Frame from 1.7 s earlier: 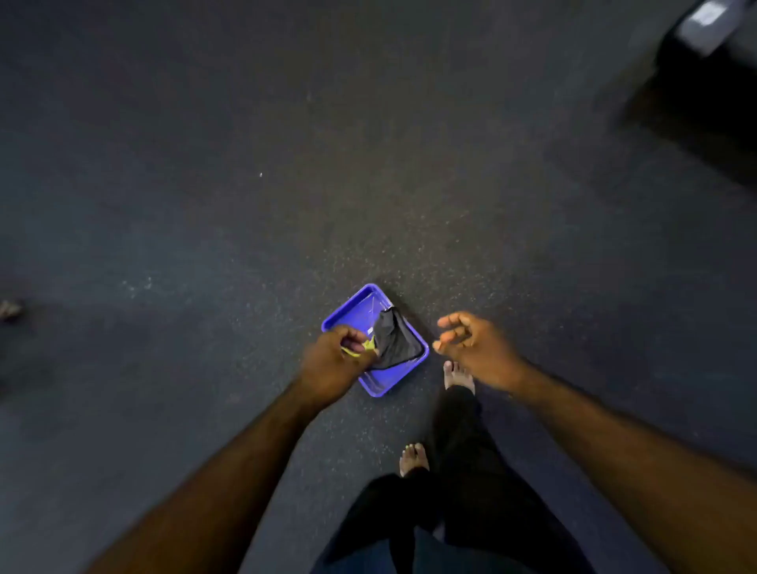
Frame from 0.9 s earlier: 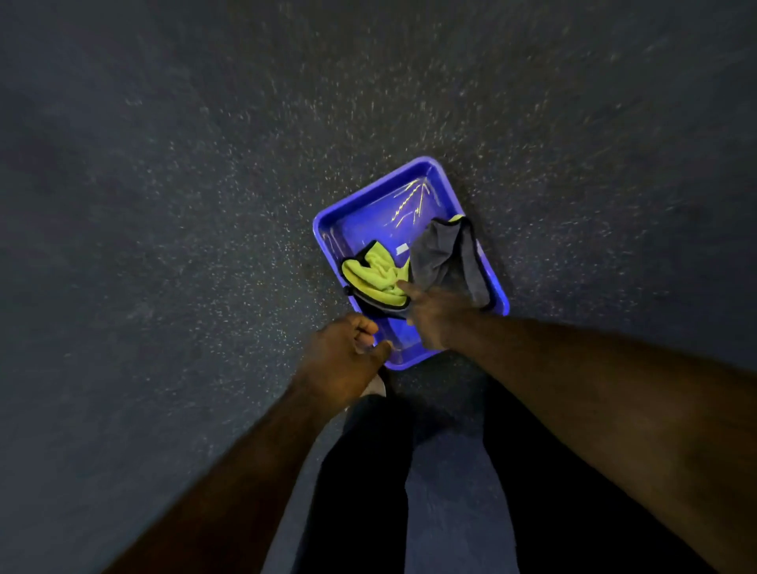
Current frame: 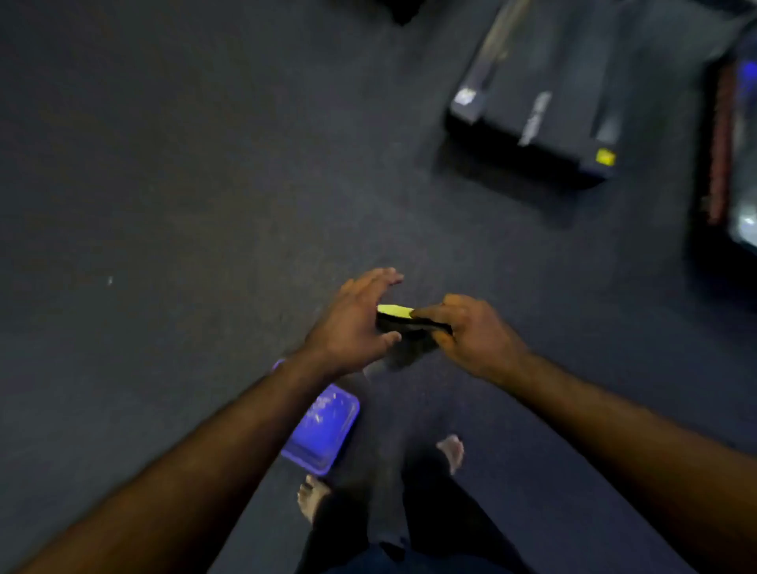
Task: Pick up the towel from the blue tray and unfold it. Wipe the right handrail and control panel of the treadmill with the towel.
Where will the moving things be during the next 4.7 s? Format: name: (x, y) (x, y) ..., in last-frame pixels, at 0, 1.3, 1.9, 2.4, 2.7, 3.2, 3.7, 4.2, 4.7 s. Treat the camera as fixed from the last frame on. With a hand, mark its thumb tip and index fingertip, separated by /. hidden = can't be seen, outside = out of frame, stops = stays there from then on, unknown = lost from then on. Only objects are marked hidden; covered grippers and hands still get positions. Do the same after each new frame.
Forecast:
yellow-green and gray towel: (405, 324) outside outside outside outside outside outside outside outside
left hand: (407, 340)/(411, 285) outside outside outside outside outside outside outside outside
right hand: (449, 324)/(432, 306) outside outside outside outside outside outside outside outside

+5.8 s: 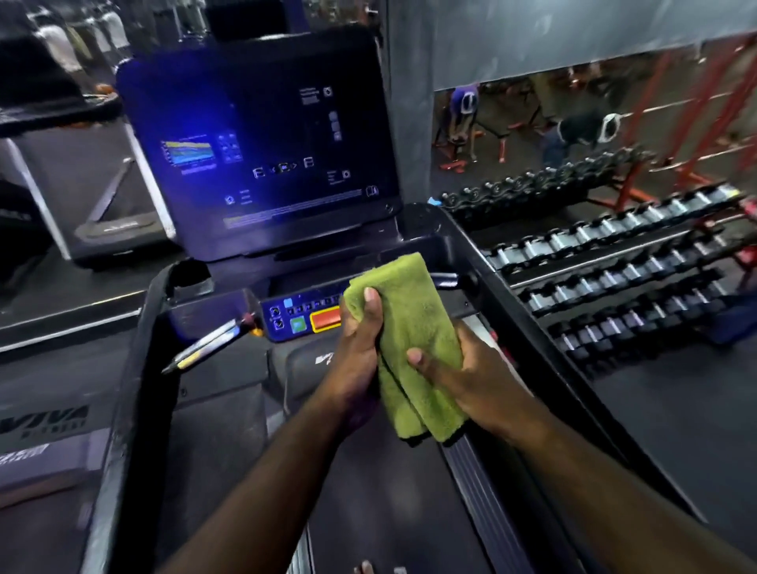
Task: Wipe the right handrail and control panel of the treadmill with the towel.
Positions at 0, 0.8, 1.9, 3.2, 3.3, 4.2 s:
yellow-green and gray towel: (409, 343) (512, 317) (646, 473) (620, 398) (607, 386) (533, 304)
left hand: (378, 291)/(384, 289) (529, 293)/(512, 298) (564, 396)/(567, 380) (528, 395)/(528, 352) (522, 391)/(522, 350) (462, 312)/(465, 281)
right hand: (411, 351)/(421, 326) (487, 333)/(542, 282) (667, 433)/(663, 450) (589, 402)/(587, 362) (582, 394)/(578, 356) (512, 319)/(509, 288)

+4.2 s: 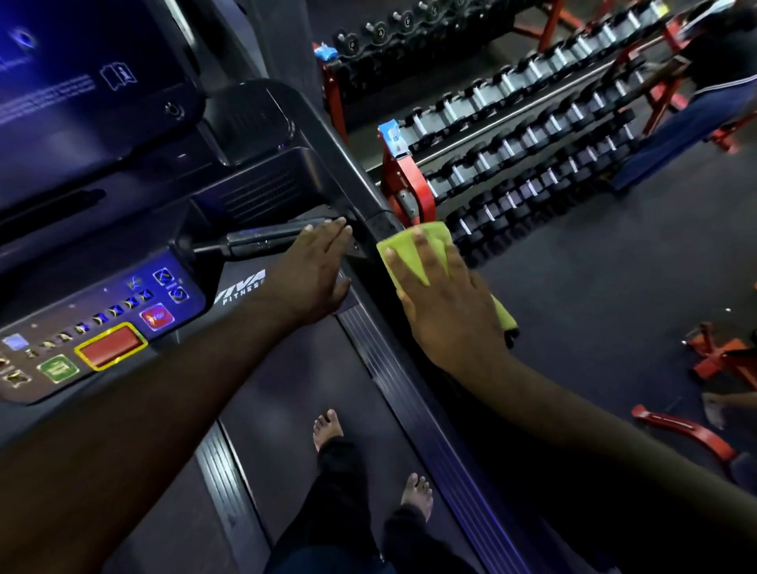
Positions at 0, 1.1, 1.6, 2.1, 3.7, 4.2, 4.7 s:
yellow-green and gray towel: (435, 272) hidden (408, 238) (495, 354) (571, 479) (560, 450) (548, 419)
left hand: (339, 285)/(338, 233) (331, 263)/(334, 243) (325, 270)/(339, 225) (365, 302)/(393, 232) (500, 325)/(489, 287) unknown

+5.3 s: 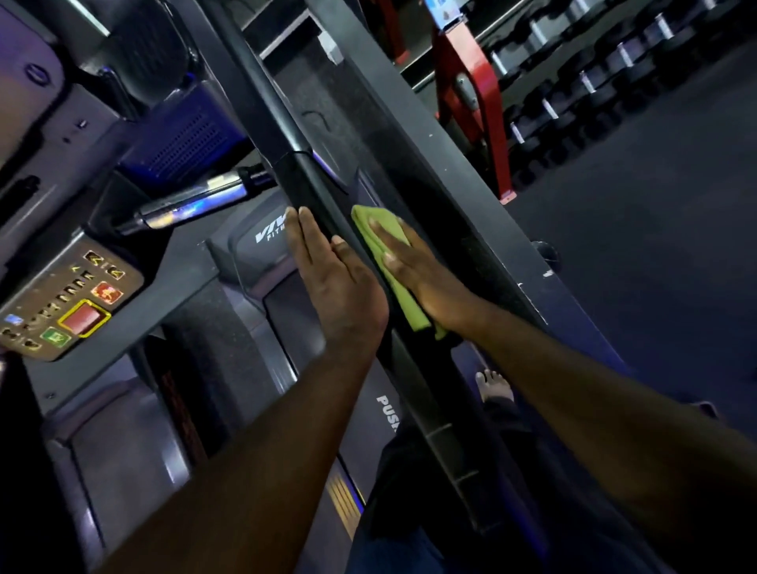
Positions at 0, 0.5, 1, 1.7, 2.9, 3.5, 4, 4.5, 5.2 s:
yellow-green and gray towel: (394, 270) (371, 233) (391, 266) (452, 369) (303, 257) (307, 246) (389, 367) (418, 386) (462, 459)
left hand: (326, 244)/(294, 216) (330, 241)/(298, 213) (330, 244)/(298, 213) (328, 242)/(297, 214) (288, 354)/(331, 351) (400, 414)/(416, 401) (380, 407)/(383, 415) (351, 443)/(372, 455) (359, 497)/(384, 500)
right hand: (380, 256)/(369, 221) (372, 240)/(359, 206) (381, 257)/(365, 219) (430, 339)/(414, 295) (323, 329)/(343, 311) (345, 341)/(361, 302) (391, 444)/(403, 405) (431, 489)/(427, 443) (452, 523)/(466, 502)

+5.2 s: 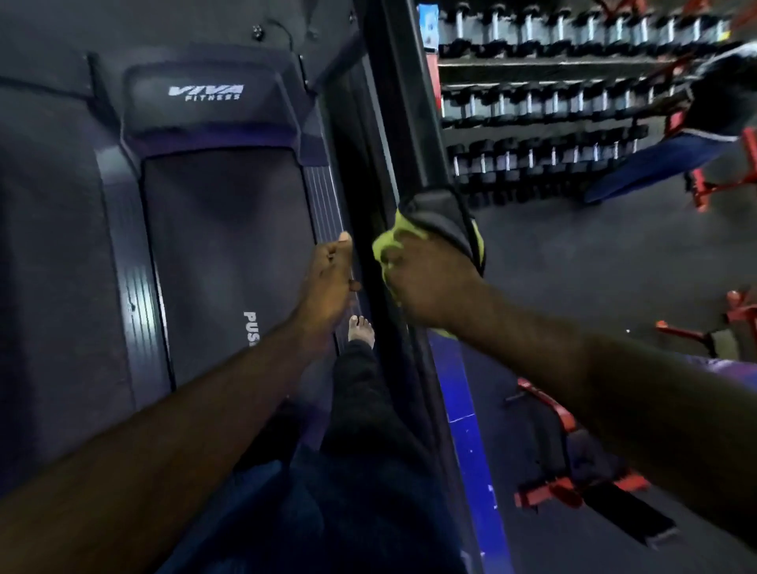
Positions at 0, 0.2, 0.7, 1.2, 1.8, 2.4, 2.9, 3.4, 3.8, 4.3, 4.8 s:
yellow-green and gray towel: (432, 237) (442, 243) (465, 314) (462, 271) (444, 245) (424, 78) (433, 144) (449, 154) outside outside outside
left hand: (347, 229)/(353, 256) (359, 210)/(363, 241) (467, 162)/(425, 170) (457, 140)/(418, 146) (438, 80)/(412, 118) (407, 29)/(386, 59) (406, 24)/(388, 56) (400, 30)/(375, 62) outside outside outside
right hand: (404, 285)/(410, 286) (415, 300)/(404, 284) (485, 293)/(491, 273) (479, 250)/(447, 245) (450, 213)/(428, 215) (420, 48)/(408, 55) (424, 102)/(409, 108) (447, 135)/(440, 127) outside outside outside

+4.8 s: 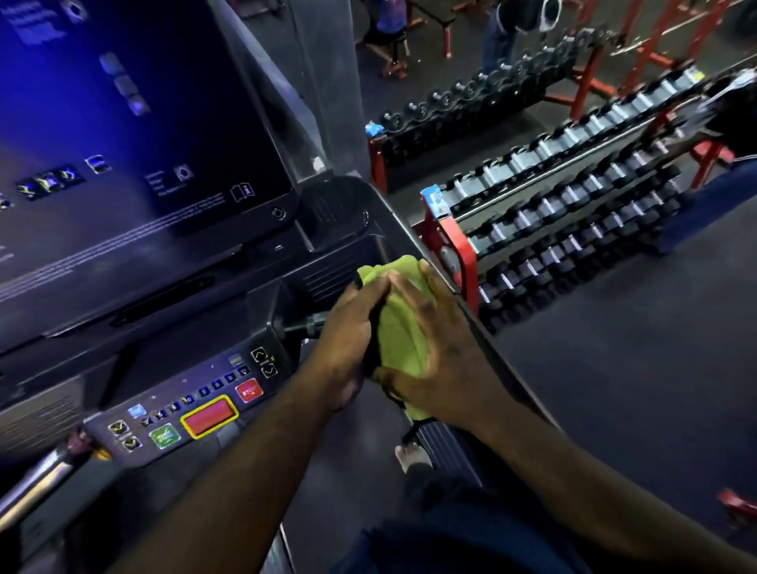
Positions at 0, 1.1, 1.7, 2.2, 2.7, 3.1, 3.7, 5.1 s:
yellow-green and gray towel: (400, 331) (355, 185) (380, 213) (333, 176) (408, 251) (380, 217) (383, 196) (339, 314)
left hand: (390, 280)/(403, 282) (318, 293)/(312, 275) (317, 291)/(314, 266) (314, 286)/(314, 271) (316, 291)/(313, 277) (314, 286)/(311, 271) (315, 285)/(315, 278) (287, 372)/(275, 279)
right hand: (375, 374)/(393, 279) (355, 182)/(343, 158) (375, 217)/(360, 192) (329, 169)/(318, 160) (400, 270)/(394, 232) (366, 221)/(363, 193) (378, 177)/(376, 196) (302, 313)/(304, 287)

